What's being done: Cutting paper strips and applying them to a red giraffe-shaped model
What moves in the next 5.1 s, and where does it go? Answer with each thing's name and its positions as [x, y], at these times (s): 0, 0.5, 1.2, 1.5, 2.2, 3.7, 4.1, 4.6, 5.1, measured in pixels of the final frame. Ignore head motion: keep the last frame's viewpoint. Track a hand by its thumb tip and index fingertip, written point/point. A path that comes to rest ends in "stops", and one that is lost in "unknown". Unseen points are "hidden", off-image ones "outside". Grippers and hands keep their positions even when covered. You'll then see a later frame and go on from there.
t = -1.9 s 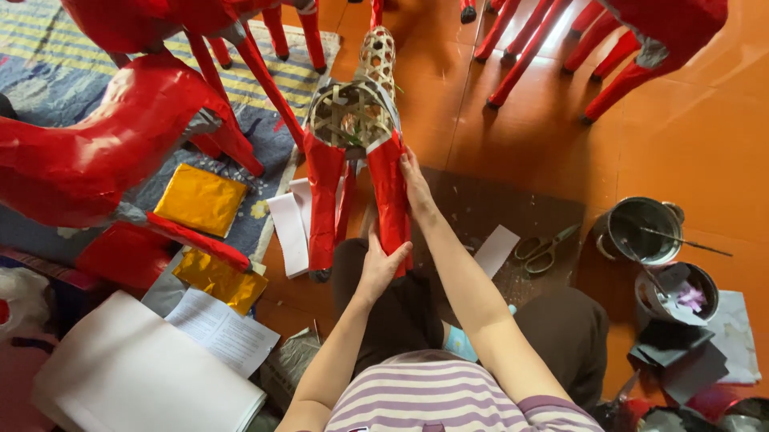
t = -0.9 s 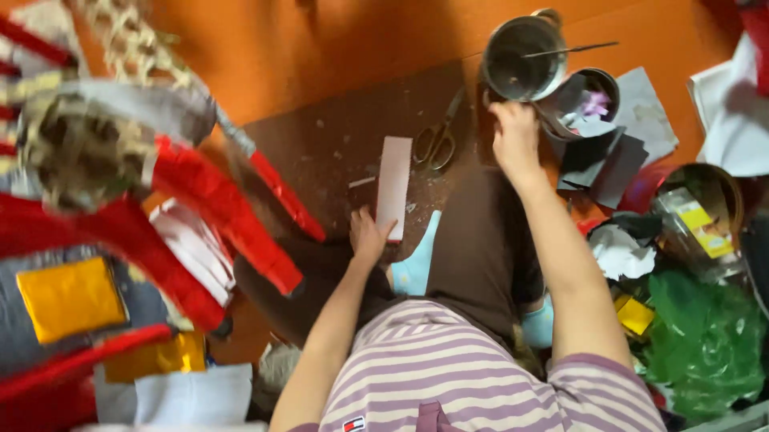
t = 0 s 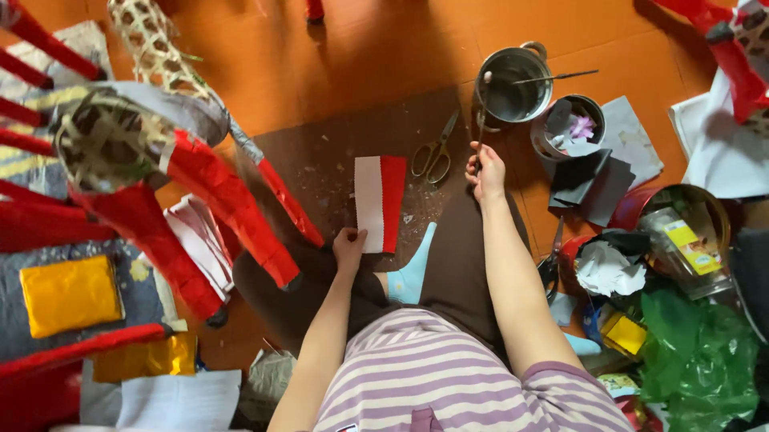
thin glue stick: [483, 110] [368, 215] [343, 241] [370, 265] [343, 213] hidden [490, 141] stops
red paper strip with white back: [369, 204] [353, 202] [352, 206] [347, 203] [363, 220] [372, 226] [349, 227] [267, 226] [171, 181]
stack of white-backed paper strips: [369, 206] [352, 205] [347, 209] [340, 206] [335, 211] stops
left hand: [364, 228]/[358, 232] [355, 231]/[351, 229] [365, 234]/[364, 233] [346, 229]/[354, 227] [364, 243]/[372, 243] [350, 234]/[362, 224] [348, 254]/[317, 224] [210, 311]/[203, 303] [47, 247]/[78, 243]
right hand: [481, 146]/[473, 143] [397, 218]/[394, 209] [404, 265]/[386, 247] [405, 271]/[403, 265] [390, 238]/[375, 220] [433, 174]/[428, 145] [347, 245]/[339, 247] [296, 167]/[293, 166] [222, 148]/[223, 165]

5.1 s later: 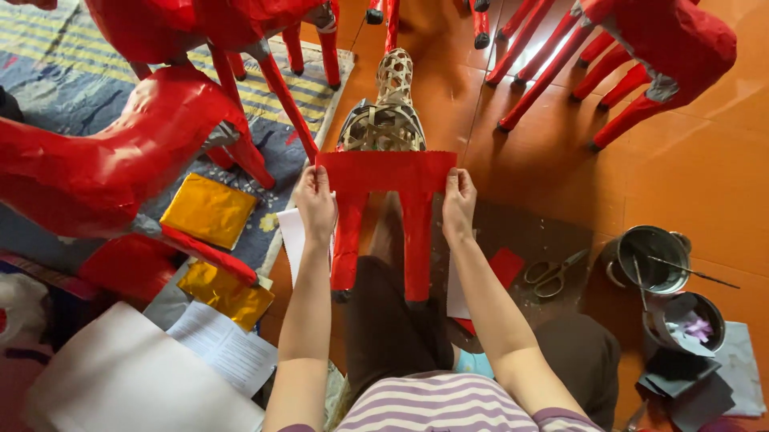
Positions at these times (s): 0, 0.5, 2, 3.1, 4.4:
red paper-covered bamboo animal model: [382, 150] [382, 150] [386, 166] [384, 172] [384, 172]
thin glue stick: [640, 282] [640, 282] [640, 282] [640, 282] [635, 267]
red paper strip with white back: [457, 292] [457, 292] [457, 292] [455, 260] [462, 270]
stack of white-backed paper strips: [457, 294] [457, 294] [457, 294] [460, 262] [489, 276]
left hand: [321, 165]/[331, 174] [325, 168]/[333, 173] [321, 151]/[348, 158] [316, 291]/[312, 289] [453, 293]/[449, 288]
right hand: [452, 170]/[442, 181] [447, 166]/[437, 178] [437, 182]/[440, 161] [441, 296]/[448, 283] [600, 291]/[614, 282]

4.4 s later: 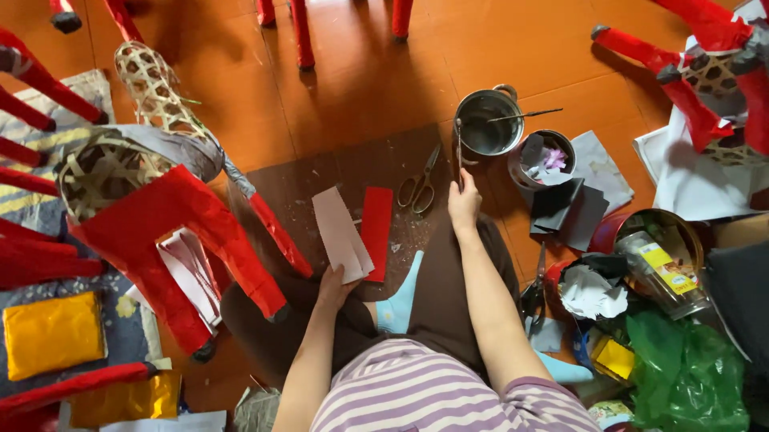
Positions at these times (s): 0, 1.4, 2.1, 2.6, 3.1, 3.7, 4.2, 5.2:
thin glue stick: [459, 150] [316, 251] [350, 246] [351, 223] [349, 230] [477, 150] stops
red paper strip with white back: [340, 233] [337, 228] [342, 229] [349, 235] [345, 240] [342, 250] [300, 260] [36, 216]
stack of white-backed paper strips: [345, 235] [324, 232] [328, 233] [334, 237] [316, 259] stops
left hand: [342, 259]/[340, 255] [341, 256]/[343, 258] [345, 259]/[349, 261] [352, 266]/[357, 266] [355, 273]/[355, 268] [333, 253]/[338, 251] [301, 271]/[293, 256] outside
right hand: [455, 181]/[463, 166] [374, 271]/[357, 257] [392, 271]/[382, 254] [370, 242]/[359, 225] [384, 247]/[366, 233] [419, 198]/[407, 185] [320, 263]/[305, 254] [152, 150]/[156, 175]

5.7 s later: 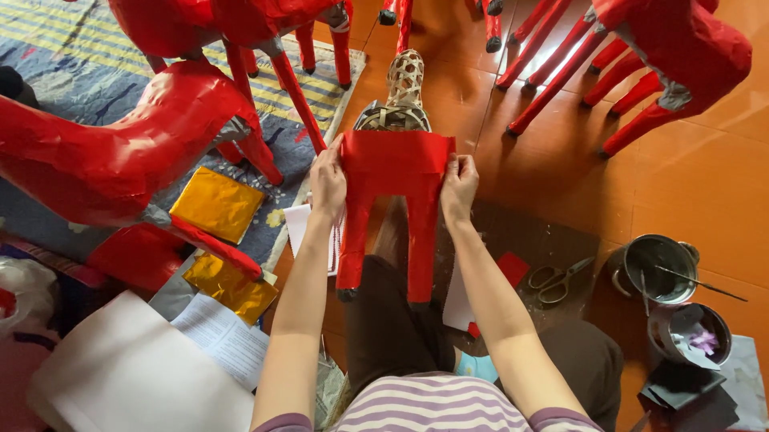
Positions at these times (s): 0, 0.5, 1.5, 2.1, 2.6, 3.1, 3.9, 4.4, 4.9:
red paper strip with white back: [458, 294] [458, 294] [458, 294] [458, 294] [458, 294] [458, 294] [464, 268] [479, 267] [465, 281]
stack of white-backed paper strips: [458, 298] [458, 298] [458, 298] [458, 298] [458, 298] [458, 298] [462, 271] [477, 269] [467, 282]
left hand: [335, 152]/[343, 130] [334, 153]/[344, 132] [333, 167]/[343, 143] [334, 164]/[341, 140] [346, 152]/[353, 161] [364, 197]/[359, 179] [384, 315]/[399, 320] [457, 288]/[453, 293] [452, 300]/[448, 293]
right hand: [455, 153]/[449, 163] [456, 157]/[449, 166] [439, 158]/[443, 147] [439, 162]/[436, 151] [437, 169]/[439, 148] [438, 158]/[415, 171] [457, 304]/[455, 298] [452, 310]/[456, 297] [608, 287]/[619, 289]

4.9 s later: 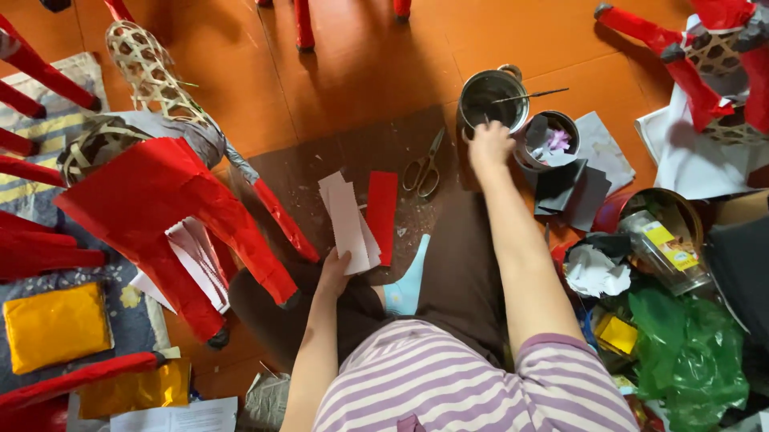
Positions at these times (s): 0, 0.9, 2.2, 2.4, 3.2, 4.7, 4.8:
thin glue stick: [487, 121] [467, 123] [371, 273] [399, 264] [354, 198] [490, 145] [490, 145]
red paper strip with white back: [346, 226] [338, 219] [338, 218] [340, 219] [354, 223] [256, 297] [225, 297]
stack of white-backed paper strips: [350, 224] [344, 222] [345, 219] [346, 219] [358, 224] [331, 275] [331, 275]
left hand: [351, 247]/[347, 240] [345, 249]/[338, 237] [345, 246]/[347, 251] [345, 247]/[346, 252] [359, 247]/[362, 248] [268, 267]/[262, 266] [218, 283]/[208, 283]
right hand: [467, 143]/[476, 139] [472, 158]/[467, 154] [407, 288]/[402, 283] [420, 277]/[414, 268] [386, 230]/[370, 209] [305, 275]/[283, 239] [309, 258]/[290, 244]

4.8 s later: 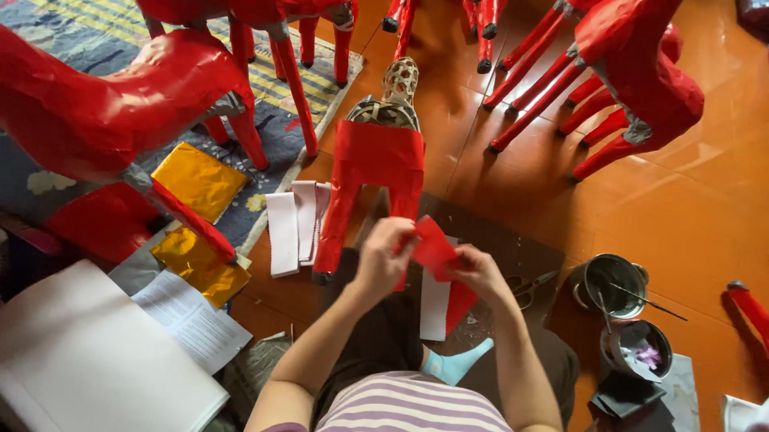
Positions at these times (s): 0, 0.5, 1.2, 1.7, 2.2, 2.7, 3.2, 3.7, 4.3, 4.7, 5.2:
red paper-covered bamboo animal model: [377, 156] [377, 156] [377, 156] [378, 161] [375, 164] [374, 160] [372, 160] [374, 161] [374, 164] [374, 154] [392, 144]
red paper strip with white back: [434, 248] [379, 116] [383, 129] [383, 132] [379, 139] [378, 133] [374, 132] [377, 135] [378, 138] [386, 122] [386, 122]
left hand: [417, 238]/[417, 234] [319, 116]/[308, 87] [330, 122]/[339, 108] [335, 132]/[346, 121] [327, 140]/[345, 147] [332, 138]/[346, 148] [331, 133]/[345, 145] [333, 135]/[346, 146] [337, 137]/[349, 149] [315, 194]/[322, 183] [352, 238]/[348, 201]
right hand: [446, 273]/[445, 255] [445, 115]/[434, 130] [440, 139]/[429, 154] [423, 143]/[426, 146] [416, 150]/[422, 148] [406, 142]/[418, 122] [395, 142]/[415, 120] [416, 146]/[416, 124] [416, 147]/[414, 129] [412, 201]/[404, 194] [398, 259]/[403, 228]

